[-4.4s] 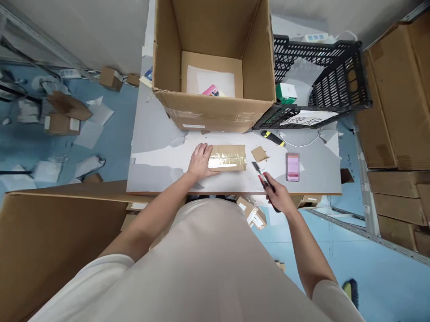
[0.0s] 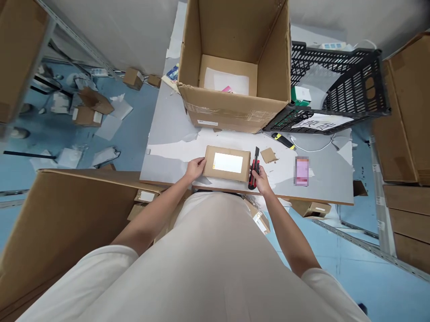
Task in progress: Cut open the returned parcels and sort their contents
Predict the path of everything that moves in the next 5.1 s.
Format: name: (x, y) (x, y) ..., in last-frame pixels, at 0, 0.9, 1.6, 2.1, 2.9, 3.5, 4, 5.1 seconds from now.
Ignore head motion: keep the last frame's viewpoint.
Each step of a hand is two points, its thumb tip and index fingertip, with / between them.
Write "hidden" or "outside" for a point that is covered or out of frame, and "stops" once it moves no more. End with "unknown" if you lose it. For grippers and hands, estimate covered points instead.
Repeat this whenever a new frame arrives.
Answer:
small taped cardboard parcel with white label: (227, 164) (231, 152) (229, 151) (230, 153) (233, 150) stops
red and black utility knife: (254, 169) (258, 153) (233, 150) (243, 156) (269, 157) (234, 147) (247, 153) (266, 157)
left hand: (204, 162)/(206, 160) (211, 150)/(208, 154) (217, 163)/(222, 162) (217, 162)/(223, 158) (220, 160)/(224, 156) stops
right hand: (252, 171)/(253, 167) (256, 153)/(256, 151) (233, 154)/(216, 148) (251, 157)/(236, 151) (276, 162)/(257, 153) (237, 149)/(222, 145) (255, 155)/(239, 152) (273, 160)/(254, 153)

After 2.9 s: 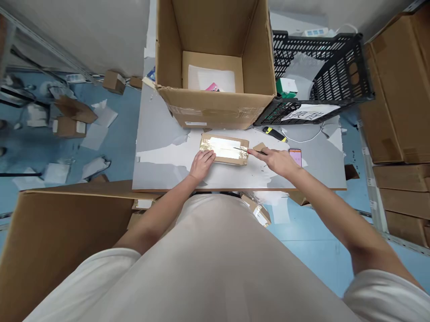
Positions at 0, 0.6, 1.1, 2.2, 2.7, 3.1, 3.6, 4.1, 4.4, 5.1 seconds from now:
red and black utility knife: (261, 153) (224, 146) (238, 151) (258, 153) (260, 156) (270, 158) (268, 166) (260, 170) (262, 170) (264, 179)
left hand: (213, 161)/(216, 156) (211, 162)/(216, 157) (211, 163)/(216, 158) (212, 161)/(216, 156) (213, 162)/(218, 158) (214, 161)/(220, 157) (222, 166)/(223, 152) (225, 166)/(228, 139) (225, 164)/(228, 137) (228, 163)/(223, 135)
right hand: (268, 157)/(248, 150) (228, 149)/(212, 146) (246, 153)/(230, 151) (265, 156)/(245, 150) (265, 159)/(246, 154) (279, 161)/(258, 156) (275, 172)/(271, 160) (262, 173)/(260, 161) (261, 172)/(259, 161) (262, 180)/(265, 168)

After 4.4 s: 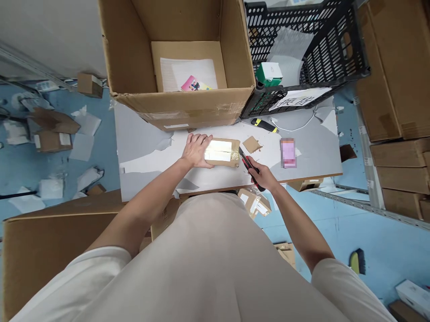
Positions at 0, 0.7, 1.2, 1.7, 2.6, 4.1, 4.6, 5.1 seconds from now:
small taped cardboard parcel with white label: (218, 151) (217, 149) (210, 157) (210, 158) (208, 163) (207, 162) (203, 159) (203, 162)
red and black utility knife: (251, 169) (250, 183) (198, 191) (213, 202) (232, 186) (248, 193) (233, 171) (193, 225)
left hand: (213, 166)/(213, 137) (215, 165)/(206, 136) (199, 175)/(195, 161) (209, 148)/(206, 128) (204, 179)/(195, 149) (204, 175)/(197, 151) (196, 176)/(201, 168) (200, 185)/(203, 173)
right hand: (250, 172)/(248, 159) (252, 180)/(255, 166) (225, 161)/(227, 153) (226, 182)/(227, 178) (241, 176)/(243, 163) (256, 183)/(257, 170) (242, 171)/(243, 157) (214, 143)/(216, 132)

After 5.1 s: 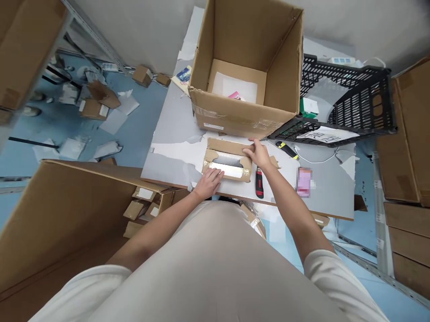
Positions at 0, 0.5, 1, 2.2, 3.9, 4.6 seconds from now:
small taped cardboard parcel with white label: (228, 164) (227, 158) (226, 166) (226, 164) (215, 159) (215, 159)
white foam wrapping sheet: (227, 161) (227, 161) (227, 161) (227, 161) (235, 135) (226, 143)
tan book with colorful cover design: hidden hidden hidden hidden (229, 139) (222, 159)
left hand: (219, 184)/(225, 173) (210, 176)/(213, 146) (202, 169)/(212, 155) (201, 160)/(206, 143) (216, 144)/(215, 131) (208, 147)/(214, 145)
right hand: (244, 150)/(247, 142) (238, 173)/(238, 157) (238, 189)/(232, 179) (247, 175)/(246, 161) (318, 143)/(323, 118) unknown

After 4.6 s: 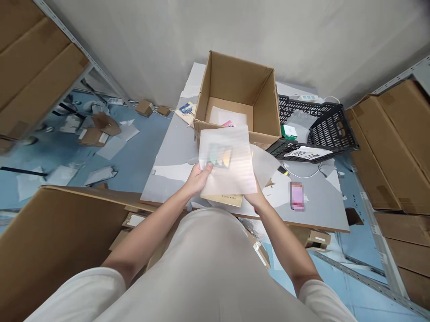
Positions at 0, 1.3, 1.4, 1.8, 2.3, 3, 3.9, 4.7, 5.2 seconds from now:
small taped cardboard parcel with white label: (222, 172) (222, 172) (222, 172) (222, 172) (222, 172) (222, 172) (222, 172) (222, 172) (228, 180)
white foam wrapping sheet: (227, 161) (179, 178) stops
tan book with colorful cover design: (224, 174) (243, 182) (243, 183) (252, 190) (244, 181) (251, 185) (239, 172) (228, 124) (228, 124)
left hand: (213, 164)/(216, 164) (228, 197)/(229, 190) (227, 198)/(230, 191) (233, 198)/(238, 196) (227, 192)/(231, 189) (231, 187)/(236, 189) (219, 180)/(222, 179) (193, 174)/(190, 171) (185, 187)/(185, 185)

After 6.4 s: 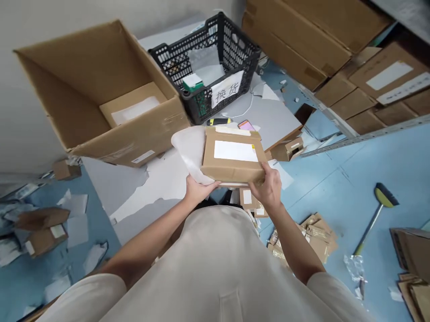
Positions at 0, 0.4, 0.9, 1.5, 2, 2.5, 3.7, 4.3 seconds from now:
small taped cardboard parcel with white label: (232, 155) (315, 179) (323, 210) hidden hidden hidden hidden hidden
white foam wrapping sheet: (189, 150) (270, 157) (306, 171) (306, 171) hidden hidden hidden hidden
long taped cardboard parcel: hidden hidden hidden hidden hidden (148, 310) (195, 252) (170, 296)
left hand: (221, 184)/(211, 174) (277, 182)/(270, 164) (298, 207)/(294, 198) (224, 177)/(217, 173) (132, 261)/(127, 258) outside (195, 262)/(201, 262) (172, 316)/(176, 312)
right hand: (254, 180)/(261, 160) (344, 211)/(342, 197) (337, 236)/(338, 232) (269, 181)/(265, 173) (151, 209)/(151, 209) (141, 282)/(137, 286) (195, 248)/(190, 239) (170, 288)/(164, 278)

